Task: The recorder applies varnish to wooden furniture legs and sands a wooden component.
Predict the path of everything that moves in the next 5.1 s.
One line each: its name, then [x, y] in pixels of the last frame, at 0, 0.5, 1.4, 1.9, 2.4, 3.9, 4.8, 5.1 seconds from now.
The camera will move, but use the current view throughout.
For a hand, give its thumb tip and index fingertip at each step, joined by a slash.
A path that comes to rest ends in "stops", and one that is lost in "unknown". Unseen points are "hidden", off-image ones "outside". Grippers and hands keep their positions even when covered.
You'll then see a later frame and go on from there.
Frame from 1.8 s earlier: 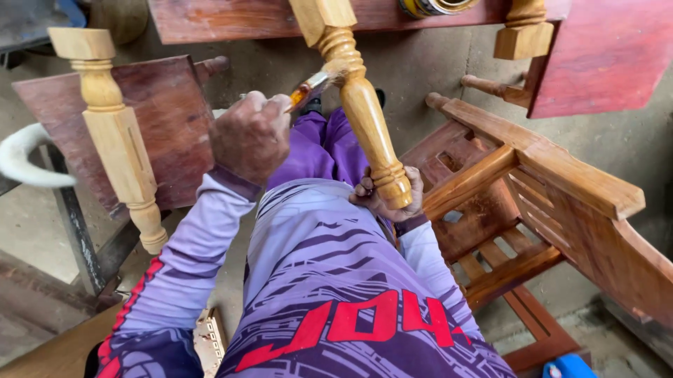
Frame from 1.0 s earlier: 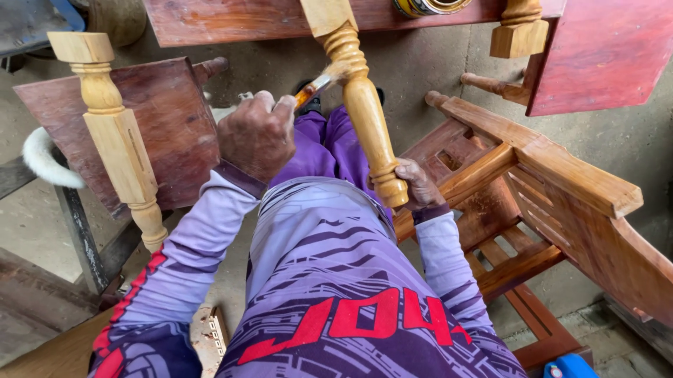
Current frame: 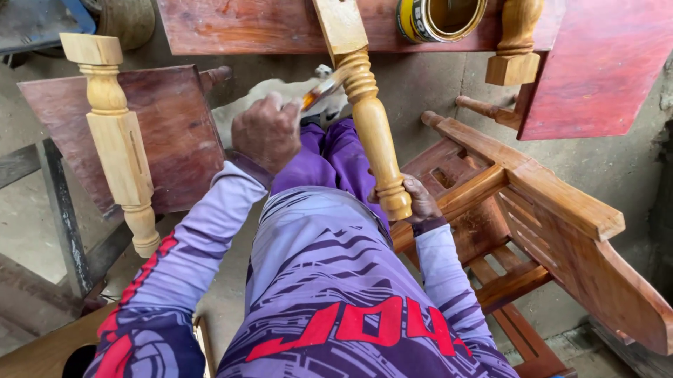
glossy turned wooden leg: [353, 65] [353, 69] [338, 73] [344, 83] [352, 78] [348, 74] [368, 68] [373, 68]
orange-handled paintbrush: [314, 96] [321, 82] [314, 80] [339, 79] [321, 83] [324, 120] [347, 100] [354, 96]
left hand: [295, 118]/[296, 107] [295, 103]/[293, 91] [290, 96]/[289, 97] [320, 91]/[310, 93] [310, 97]/[294, 99] [304, 150]/[307, 131] [324, 128]/[327, 107] [328, 123]/[331, 107]
right hand: [407, 183]/[373, 175] [408, 182]/[375, 174] [379, 197]/[406, 161] [381, 196]/[413, 162] [397, 184]/[425, 158] [397, 189]/[407, 161] [428, 178]/[379, 171] [430, 178]/[384, 174]

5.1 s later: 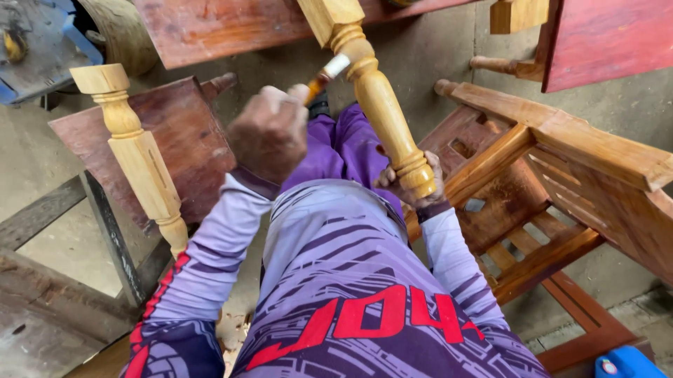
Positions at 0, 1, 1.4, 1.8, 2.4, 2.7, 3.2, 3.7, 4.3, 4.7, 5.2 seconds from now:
glossy turned wooden leg: [351, 46] [355, 46] [355, 40] [354, 38] [343, 52] [354, 44] [352, 48] [351, 59] [342, 69] [344, 73] [358, 68]
orange-handled paintbrush: [322, 80] [306, 87] [311, 76] [304, 71] [292, 99] [294, 65] [252, 23] [321, 112] [373, 186] [377, 203] [395, 224]
left hand: [301, 113]/[300, 96] [298, 114]/[291, 96] [304, 111]/[297, 92] [297, 108]/[292, 89] [282, 122]/[279, 110] [280, 92]/[276, 77] [246, 49]/[238, 33] [301, 132]/[300, 118] [341, 207]/[348, 185] [347, 225]/[350, 205] [362, 245]/[370, 223]
right hand: [431, 151]/[383, 155] [432, 151]/[386, 151] [433, 155]/[381, 148] [430, 152]/[377, 150] [427, 152]/[382, 160] [434, 146]/[387, 147] [433, 147]/[389, 148] [423, 154]/[383, 165] [409, 157]/[378, 161] [400, 161]/[372, 162] [416, 152]/[380, 160]

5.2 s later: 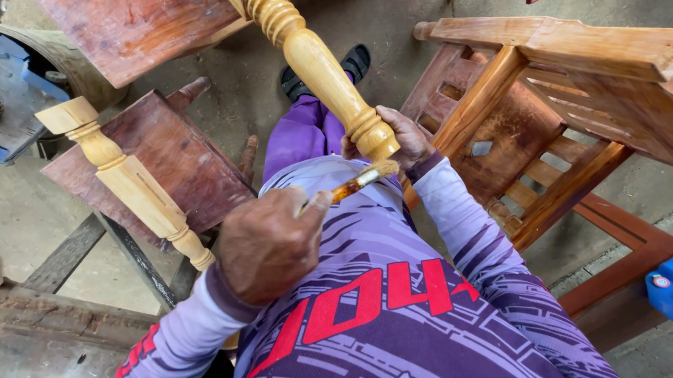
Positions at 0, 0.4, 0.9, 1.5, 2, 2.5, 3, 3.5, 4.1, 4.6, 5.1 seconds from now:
glossy turned wooden leg: [288, 31] [262, 33] [262, 18] outside outside outside outside outside stops
orange-handled paintbrush: [350, 187] [287, 181] [199, 190] [251, 149] [252, 182] [258, 177] [260, 179] [251, 192] [179, 156] [129, 201] [112, 168]
pale turned wooden leg: [142, 195] [142, 195] [142, 195] [142, 195] [142, 195] [142, 195] [142, 195] [142, 195] [142, 195] [142, 195] [96, 166]
left hand: [319, 218]/[323, 193] [259, 217]/[257, 189] [181, 226]/[166, 209] [251, 176]/[237, 166] [258, 199]/[243, 193] [264, 199]/[250, 193] [269, 198]/[254, 193] [255, 209]/[240, 204] [165, 181]/[167, 178] [127, 201]/[138, 208] [107, 169]/[114, 165]
right hand: [380, 105]/[347, 124] [362, 133]/[340, 126] [408, 151]/[386, 103] outside outside outside outside outside [294, 57]/[304, 34] [150, 121]/[166, 121] [117, 172]/[130, 154]

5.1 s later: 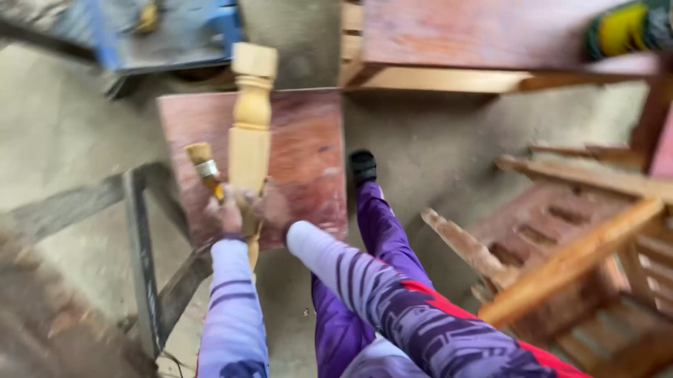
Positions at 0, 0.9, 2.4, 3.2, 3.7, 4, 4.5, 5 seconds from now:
orange-handled paintbrush: [211, 178] [340, 197] [656, 25] [659, 29] [659, 29] hidden hidden hidden
pale turned wooden leg: [248, 173] [507, 261] [655, 287] outside outside outside outside outside
grey sandpaper piece: outside outside outside [532, 17] outside outside outside [656, 287]
left hand: [225, 178]/[224, 177] [416, 214]/[394, 214] outside [535, 24]/[540, 13] outside outside outside [649, 265]/[645, 256]
right hand: [244, 184]/[252, 171] [498, 291]/[476, 242] [635, 326]/[624, 296] [662, 357]/[628, 322] outside/[657, 315] outside outside outside/[657, 286]

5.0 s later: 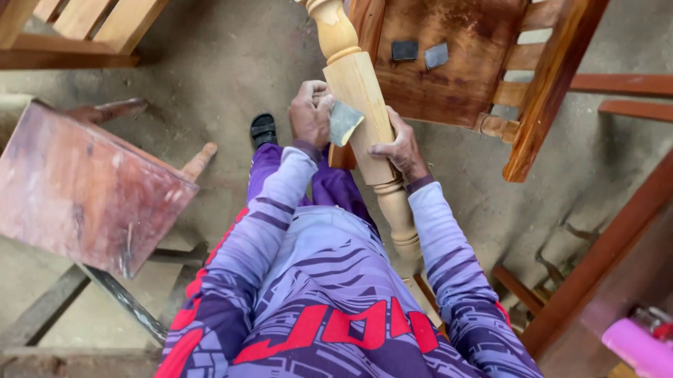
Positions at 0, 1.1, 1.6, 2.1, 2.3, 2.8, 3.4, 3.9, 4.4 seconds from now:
pale turned wooden leg: [369, 131] [397, 194] [421, 158] [420, 143] [427, 143] [434, 157] [420, 164] [420, 160] [405, 167]
grey sandpaper piece: [343, 122] hidden hidden hidden [375, 171] [411, 165] [374, 153] [422, 175] [364, 163]
left hand: [329, 99]/[324, 90] [371, 187]/[390, 151] [403, 152]/[418, 123] [377, 148]/[388, 97] [393, 151]/[392, 106] [438, 138]/[439, 124] [445, 163]/[445, 146] [448, 165]/[447, 152] [433, 163]/[430, 150]
right hand: [368, 153]/[376, 108] [399, 197]/[390, 163] [427, 152]/[417, 144] [671, 335]/outside [638, 269]/outside [628, 292]/outside [614, 316]/[667, 265] [618, 310]/[667, 257] [599, 317]/[647, 268]

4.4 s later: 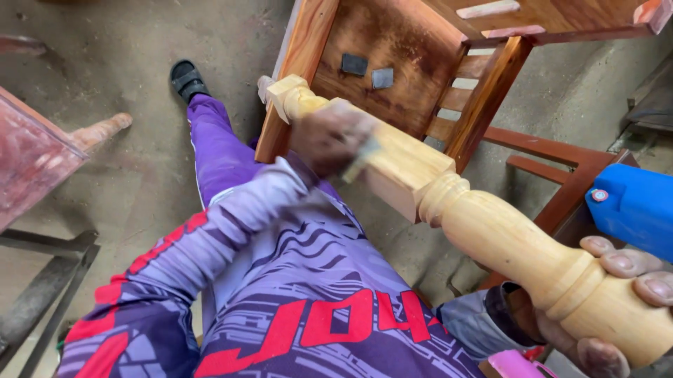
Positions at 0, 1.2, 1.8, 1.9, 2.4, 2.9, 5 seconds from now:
pale turned wooden leg: [402, 170] [391, 161] [398, 159] [399, 162] [374, 129] [367, 160] hidden
grey sandpaper piece: [361, 159] [325, 119] [381, 169] [377, 171] [344, 127] [337, 158] [340, 122]
left hand: [434, 168]/[428, 155] [334, 90]/[326, 90] [384, 168]/[384, 145] [378, 165]/[382, 145] [349, 122]/[352, 106] [331, 134]/[338, 133] [338, 107]/[349, 105]
right hand: [608, 342]/[656, 291] [596, 343]/[654, 302] [560, 366]/[621, 307] [544, 374]/[603, 327] [482, 336]/[538, 296] [468, 360]/[518, 328] unknown

